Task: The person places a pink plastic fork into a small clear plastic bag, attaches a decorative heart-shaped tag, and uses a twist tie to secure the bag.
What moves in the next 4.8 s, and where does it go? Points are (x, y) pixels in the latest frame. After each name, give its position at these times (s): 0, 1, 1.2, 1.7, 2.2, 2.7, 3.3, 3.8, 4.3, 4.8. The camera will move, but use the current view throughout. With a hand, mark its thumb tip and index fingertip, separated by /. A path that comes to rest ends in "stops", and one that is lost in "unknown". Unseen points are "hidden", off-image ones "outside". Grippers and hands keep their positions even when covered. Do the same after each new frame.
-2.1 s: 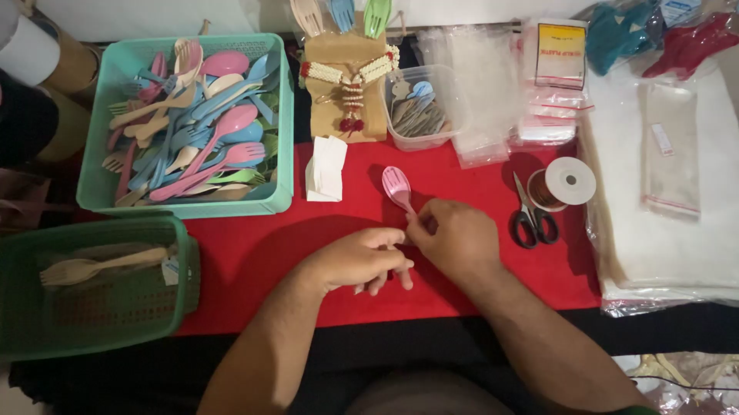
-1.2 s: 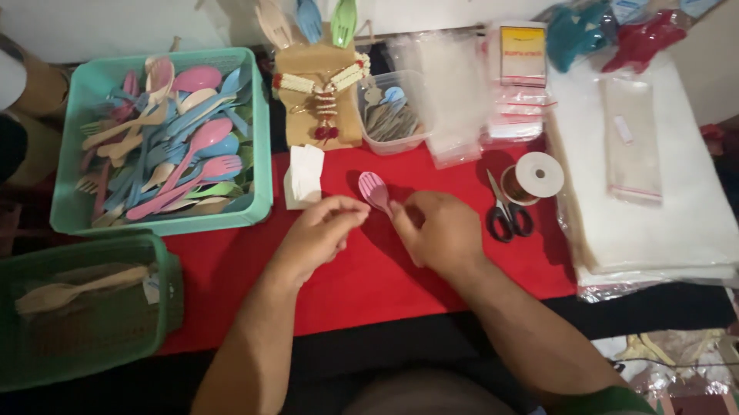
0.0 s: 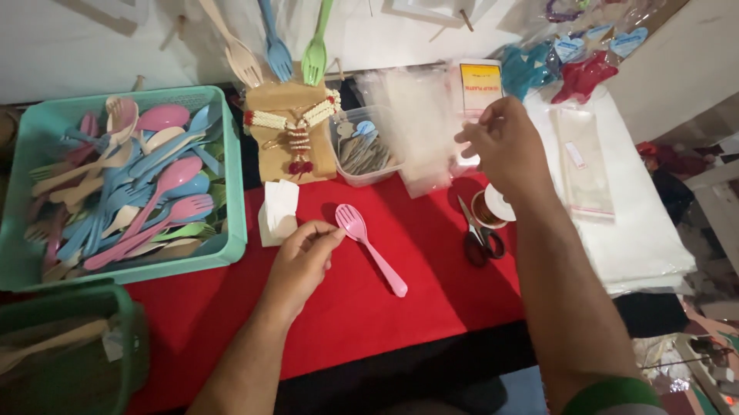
pink plastic fork and spoon set: (371, 249) (371, 249) (371, 249) (362, 238) (399, 188) (371, 223) (355, 237) (356, 234) (356, 233) (353, 226)
small clear plastic bag: (460, 144) (311, 231) (308, 258) (319, 251) (323, 260) (341, 289) stops
left hand: (340, 232)/(342, 239) (291, 218)/(287, 201) (288, 215)/(288, 207) (306, 220)/(306, 219) (311, 224)/(313, 226) (345, 250)/(328, 207) (329, 230)/(328, 216) (327, 228)/(331, 219) (330, 231)/(333, 222) (320, 224)/(325, 216)
right hand: (469, 128)/(485, 124) (369, 263)/(374, 256) (363, 259)/(384, 243) (369, 251)/(383, 246) (397, 207)/(410, 207) (379, 240)/(386, 231) (372, 256)/(368, 237) (373, 246)/(370, 229) (374, 246)/(366, 228) (387, 222)/(383, 211)

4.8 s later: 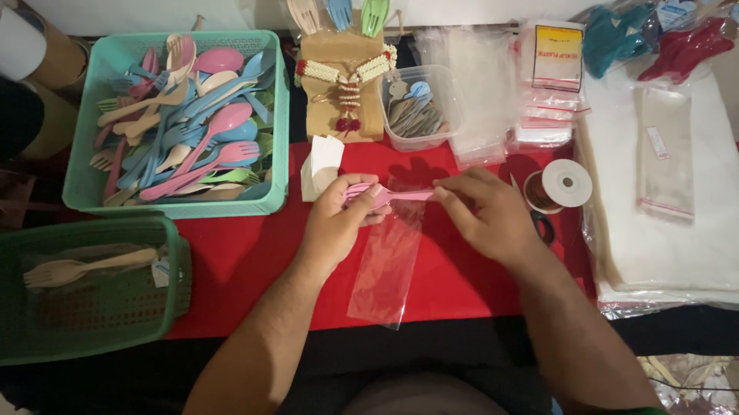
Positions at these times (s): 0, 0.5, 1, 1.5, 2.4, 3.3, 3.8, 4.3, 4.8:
pink plastic fork and spoon set: (404, 196) (405, 190) (409, 188) (418, 191) (512, 155) (481, 177) (476, 180) (470, 186) (464, 191)
small clear plastic bag: (387, 256) (387, 256) (387, 256) (387, 256) (401, 262) (388, 271) (387, 269) (386, 274) (391, 274)
left hand: (371, 189)/(376, 181) (369, 189)/(373, 181) (373, 191)/(375, 182) (388, 199)/(386, 190) (411, 220)/(403, 217) (409, 224)/(404, 221) (408, 224)/(407, 225) (409, 228)/(406, 233) (408, 229)/(409, 226)
right hand: (444, 195)/(440, 183) (450, 181)/(453, 173) (453, 181)/(462, 169) (440, 191)/(469, 164) (522, 157)/(576, 143) (498, 168)/(528, 135) (490, 169)/(523, 133) (487, 171)/(511, 132) (473, 181)/(496, 140)

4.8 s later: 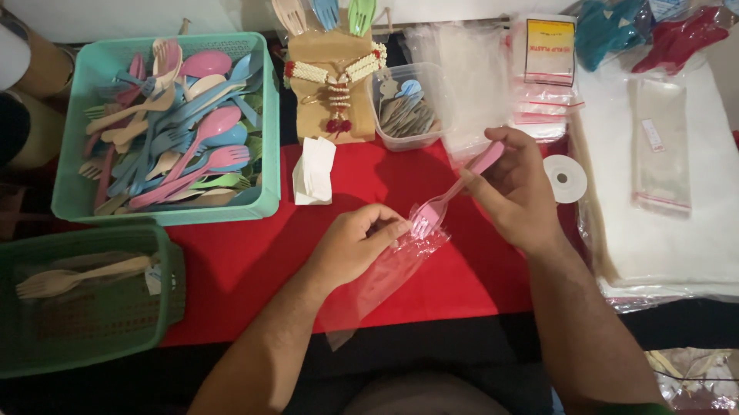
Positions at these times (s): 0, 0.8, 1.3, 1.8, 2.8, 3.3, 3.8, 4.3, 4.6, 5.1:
pink plastic fork and spoon set: (457, 188) (452, 191) (425, 206) (410, 227) (391, 253) (384, 268) (388, 269) (406, 268) (402, 265) (401, 263)
small clear plastic bag: (387, 273) (383, 267) (383, 275) (387, 266) (386, 259) (384, 258) (391, 257) (405, 257) stops
left hand: (403, 227)/(404, 224) (402, 221)/(405, 218) (407, 238)/(408, 214) (408, 232)/(411, 229) (398, 219)/(407, 216) (398, 218)/(404, 217) (397, 215)/(405, 215) (397, 209)/(397, 208) (394, 209)/(375, 179) (397, 208)/(376, 183)
right hand: (468, 177)/(490, 134) (466, 175)/(484, 132) (443, 188)/(449, 154) (443, 184)/(432, 171) (435, 197)/(416, 193) (429, 205)/(408, 207) (415, 209)/(410, 206) (414, 201)/(407, 200) (406, 205)/(412, 188) (547, 239)/(554, 230)

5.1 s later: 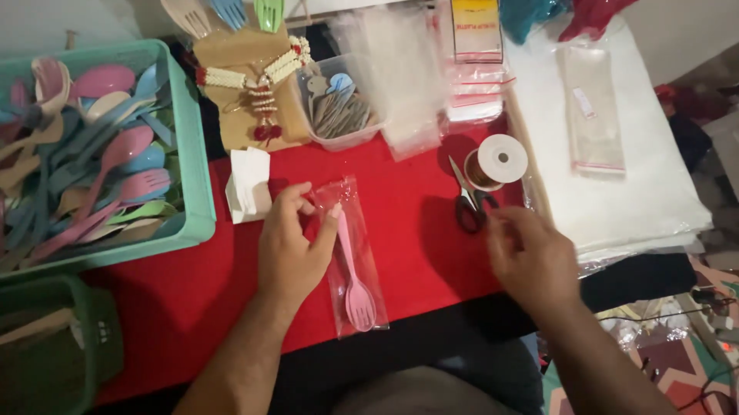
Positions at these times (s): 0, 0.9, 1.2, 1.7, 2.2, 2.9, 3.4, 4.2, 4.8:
black-handled scissors: (470, 197) (470, 197) (470, 197) (470, 197) (470, 197) (470, 197) (463, 195) (403, 248) (389, 238)
gold twist tie piece: hidden hidden hidden (513, 186) (456, 194) (368, 206) (370, 207) (358, 205) (356, 206)
left hand: (336, 211)/(309, 187) (340, 210)/(319, 190) (341, 210)/(322, 192) (339, 209)/(323, 192) (361, 225)/(349, 197) (357, 214)/(350, 215) (349, 206)/(344, 212) (338, 204)/(335, 211) (339, 205)/(334, 213)
right hand: (489, 221)/(495, 211) (510, 233)/(515, 220) (519, 222)/(519, 214) (518, 220)/(517, 213) (409, 221)/(388, 202) (452, 210)/(460, 200) (461, 216)/(478, 191) (404, 254)/(391, 251) (388, 241)/(378, 235)

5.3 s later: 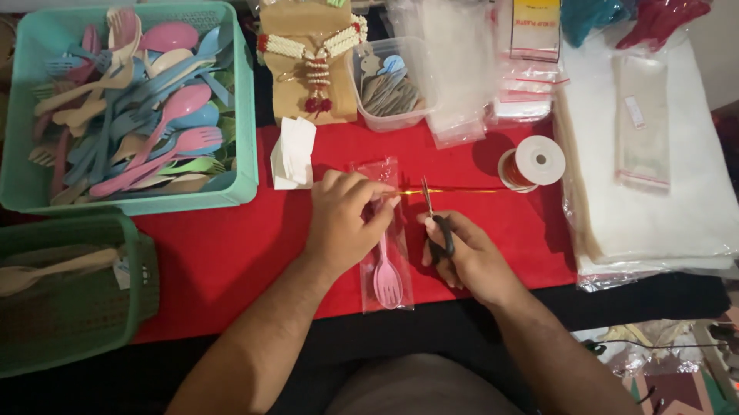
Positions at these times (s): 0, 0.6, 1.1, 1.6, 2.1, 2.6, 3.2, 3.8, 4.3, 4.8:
black-handled scissors: (434, 224) (433, 226) (435, 226) (516, 220) (527, 216) (532, 220) stops
gold twist tie piece: (405, 193) (409, 199) (408, 195) (406, 196) (407, 195) (403, 182) (402, 183) (414, 170) (398, 176) (397, 179)
orange heart-shaped tag: hidden hidden hidden hidden hidden hidden hidden hidden (409, 142) (396, 160)
orange heart-shaped tag: hidden hidden hidden hidden hidden hidden hidden hidden (416, 143) (410, 125)
left hand: (393, 200)/(390, 193) (399, 208)/(398, 199) (396, 206)/(396, 195) (396, 204)/(393, 198) (394, 204)/(392, 197) (387, 202)/(383, 195) (387, 194)/(376, 174) (414, 133)/(417, 117) (405, 147)/(402, 139) (395, 98)/(395, 98)
right hand: (433, 225)/(419, 226) (430, 227)/(419, 231) (430, 229)/(424, 232) (521, 244)/(521, 205) (534, 239)/(538, 225) (402, 196)/(408, 171) (415, 174)/(412, 179) (423, 165)/(415, 169) (415, 169)/(410, 172) (412, 171)/(412, 173)

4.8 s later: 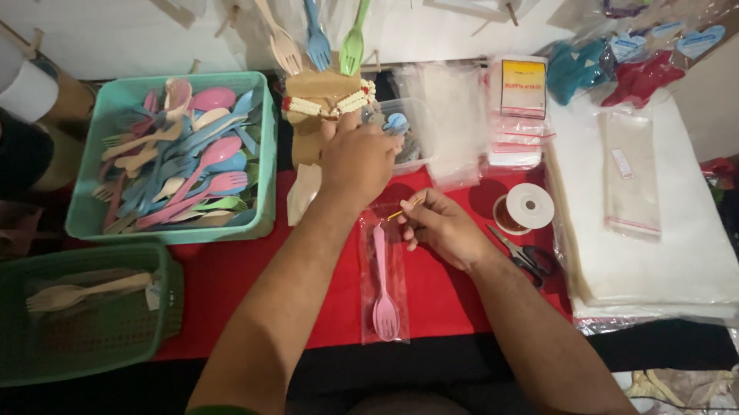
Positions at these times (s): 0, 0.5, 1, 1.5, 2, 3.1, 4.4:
gold twist tie piece: (397, 213) (398, 215) (398, 214) (388, 230) (387, 224) (389, 223) (397, 226)
orange heart-shaped tag: (393, 195) (385, 209) (378, 221) (382, 221) (383, 224) (381, 231) (389, 235)
orange heart-shaped tag: (406, 167) (402, 155) (399, 144) stops
left hand: (395, 146)/(396, 146) (406, 144)/(409, 142) (377, 221)/(383, 221) (378, 229)/(388, 223) (385, 235)/(387, 227) (389, 238)/(389, 212) (394, 239)/(390, 232)
right hand: (410, 207)/(410, 209) (409, 207)/(410, 210) (408, 213)/(410, 215) (394, 246)/(398, 240) (389, 243)/(396, 239) (396, 229)/(402, 220) (411, 224)/(401, 221)

